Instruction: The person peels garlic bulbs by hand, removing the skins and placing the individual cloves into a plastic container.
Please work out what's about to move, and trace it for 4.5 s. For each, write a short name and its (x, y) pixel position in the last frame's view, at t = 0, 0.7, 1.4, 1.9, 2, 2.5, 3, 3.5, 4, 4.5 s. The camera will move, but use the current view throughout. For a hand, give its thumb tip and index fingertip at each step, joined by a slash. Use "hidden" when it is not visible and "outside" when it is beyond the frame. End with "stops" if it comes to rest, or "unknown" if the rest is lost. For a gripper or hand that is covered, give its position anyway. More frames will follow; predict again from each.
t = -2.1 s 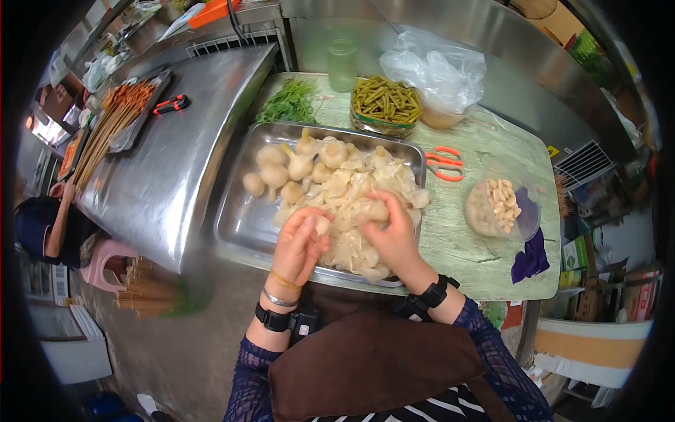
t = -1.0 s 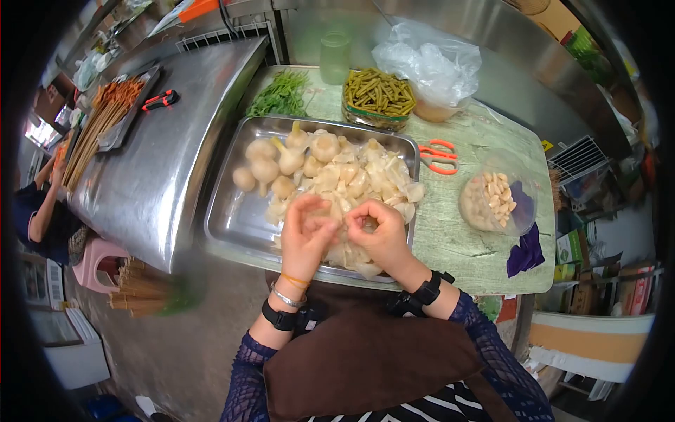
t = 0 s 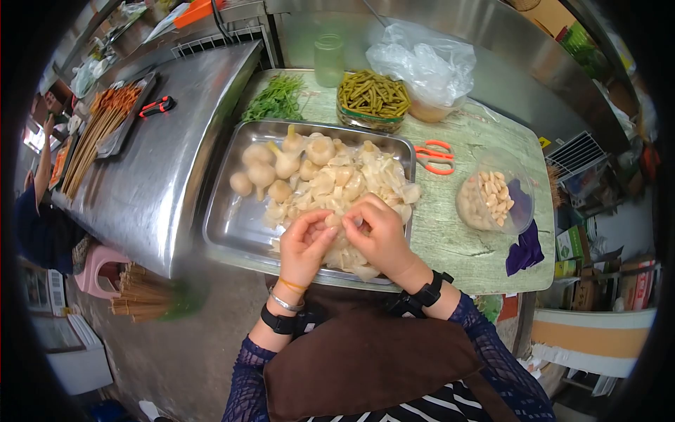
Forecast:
piece of garlic bulb: hidden hidden hidden (360, 214) (356, 210) (343, 221) (360, 208) (352, 234) (331, 237) (329, 231)
left hand: (333, 231)/(329, 212) (323, 219)/(324, 211) (292, 215)/(297, 205) (330, 230)/(333, 220) (329, 229)/(329, 215) (337, 231)/(332, 223) (355, 239)/(352, 229) (340, 233)/(337, 223) (326, 222)/(326, 225) (330, 235)/(323, 217)
right hand: (345, 223)/(351, 219) (347, 223)/(346, 218) (369, 202)/(371, 191) (365, 225)/(356, 197) (357, 224)/(352, 196) (345, 232)/(345, 212) (358, 215)/(352, 199) (341, 244)/(338, 217) (334, 252)/(342, 241) (331, 241)/(340, 240)

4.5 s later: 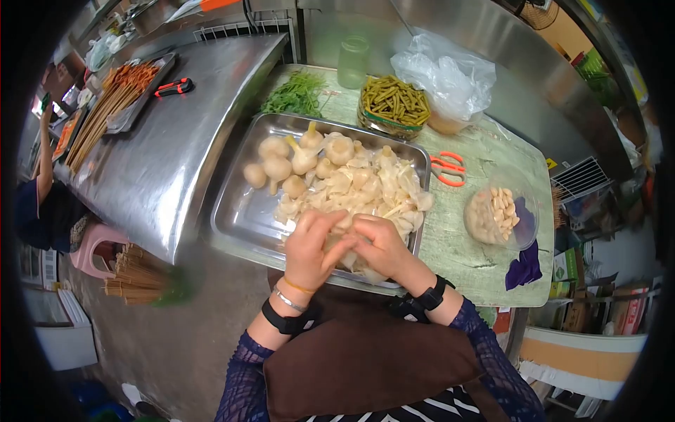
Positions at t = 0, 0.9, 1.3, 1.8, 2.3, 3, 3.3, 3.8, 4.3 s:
piece of garlic bulb: (345, 231) (344, 222) (350, 222) (343, 220) (345, 218) (350, 223) (371, 217) (352, 223) (343, 215)
left hand: (347, 235)/(342, 216) (338, 224)/(347, 224) (344, 229)/(352, 225) (349, 223)/(345, 217) (340, 220)/(345, 212) (316, 205)/(331, 207) (323, 206)/(332, 207) (349, 229)/(346, 225) (341, 222)/(338, 215)
right hand: (347, 241)/(354, 240) (354, 233)/(357, 224) (360, 225)/(360, 222) (357, 228)/(359, 221) (354, 225)/(360, 217) (354, 230)/(358, 212) (361, 226)/(366, 207) (361, 231)/(360, 211) (362, 221)/(360, 212)

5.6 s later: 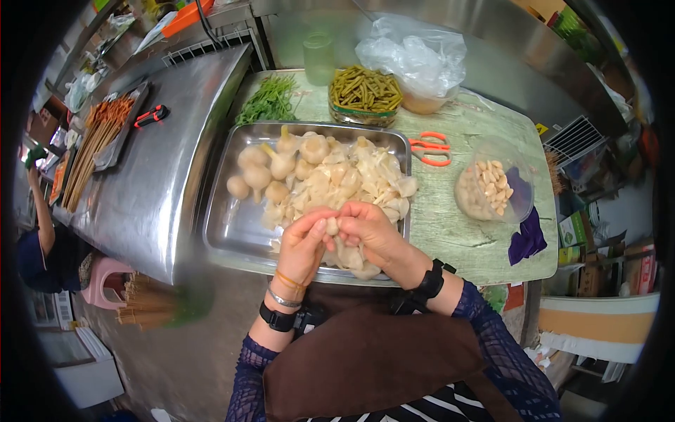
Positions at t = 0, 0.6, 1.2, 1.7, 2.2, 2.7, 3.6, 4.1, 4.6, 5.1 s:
piece of garlic bulb: (332, 226) (321, 214) (325, 215) (329, 215) (305, 221) (281, 229) hidden hidden hidden hidden
left hand: (323, 220)/(335, 215) (307, 208)/(323, 210) (316, 211)/(326, 205) (322, 216)/(325, 209) (298, 209)/(309, 207) (261, 205)/(279, 192) (292, 224)/(293, 214) (307, 225)/(313, 218) (307, 226)/(311, 219) (273, 223)/(268, 207)
right hand: (338, 222)/(338, 224) (348, 209)/(343, 210) (335, 216)/(334, 215) (339, 216)/(342, 213) (342, 212)/(339, 209) (377, 191)/(357, 194) (496, 184)/(491, 174) (534, 408)/outside (519, 393)/outside (378, 172)/(371, 144)

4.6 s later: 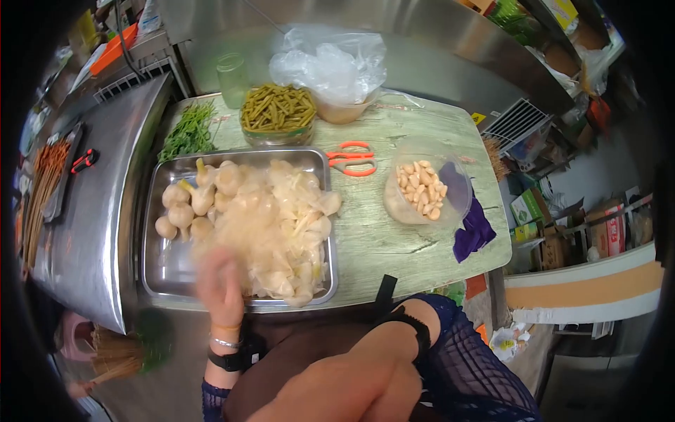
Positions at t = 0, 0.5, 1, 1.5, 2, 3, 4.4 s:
left hand: (228, 263)/(231, 255) (196, 264)/(189, 249) (203, 265)/(197, 253) (250, 245)/(244, 227) (220, 250)/(221, 243) (254, 257)/(248, 240) (251, 249)/(257, 243)
right hand: outside (268, 209)/(261, 178) (264, 301)/(247, 276) (287, 290)/(273, 270) (258, 260)/(253, 243) (262, 254)/(257, 235) (266, 262)/(270, 258)

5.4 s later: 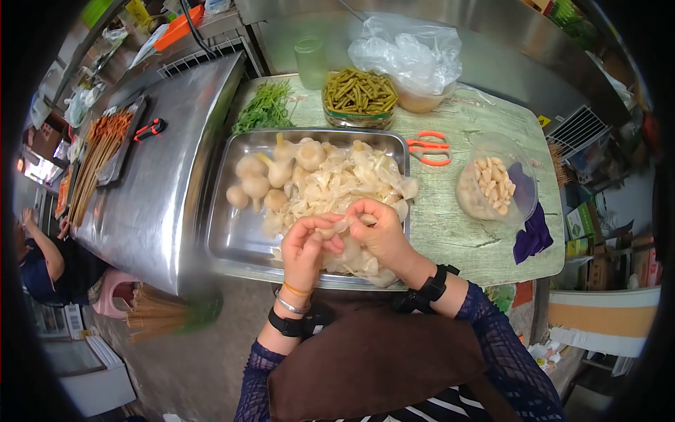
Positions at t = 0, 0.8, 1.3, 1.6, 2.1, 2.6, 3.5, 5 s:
cluster of garlic cloves: (333, 227) (324, 218) (333, 225) (338, 225) (336, 221) (325, 228) (305, 228) (340, 225)
left hand: (322, 234)/(329, 225) (321, 224)/(318, 204) (332, 228)/(334, 209) (336, 230)/(336, 204) (327, 223)/(329, 204) (338, 230)/(326, 214) (312, 225)/(310, 209) (338, 233)/(340, 213)
right hand: (347, 222)/(347, 219) (339, 232)/(338, 225) (340, 237)/(343, 230) (345, 237)/(349, 233) (346, 226)/(343, 231) (343, 234)/(346, 229) (362, 207)/(350, 188) (347, 229)/(349, 223)

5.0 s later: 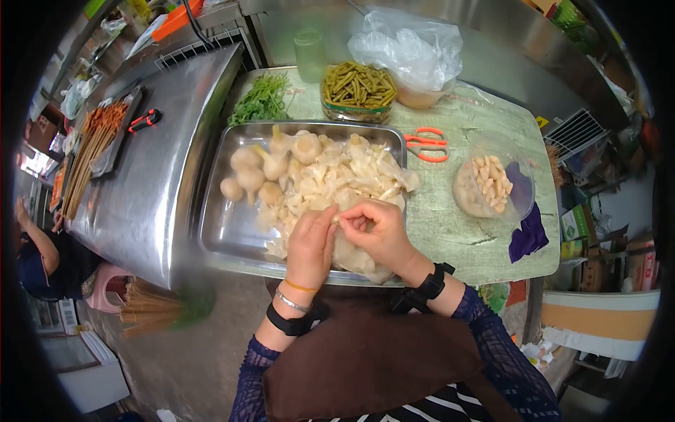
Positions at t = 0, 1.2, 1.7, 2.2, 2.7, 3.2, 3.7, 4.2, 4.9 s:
cluster of garlic cloves: (335, 219) (312, 215) (326, 215) (327, 219) (324, 224) (304, 219) (295, 235) (371, 210) (480, 173)
left hand: (334, 227)/(336, 207) (313, 219)/(316, 200) (319, 220)/(323, 206) (319, 217)/(331, 211) (313, 214)/(324, 218) (295, 210)/(314, 203) (287, 213)/(297, 208) (300, 218)/(330, 194) (242, 219)/(243, 210)
right hand: (343, 224)/(345, 217) (340, 208)/(334, 215) (333, 223)/(329, 213) (336, 224)/(334, 221) (333, 229)/(336, 227) (340, 218)/(332, 199) (338, 218)/(329, 197) (332, 257)/(319, 236) (468, 202)/(475, 180)

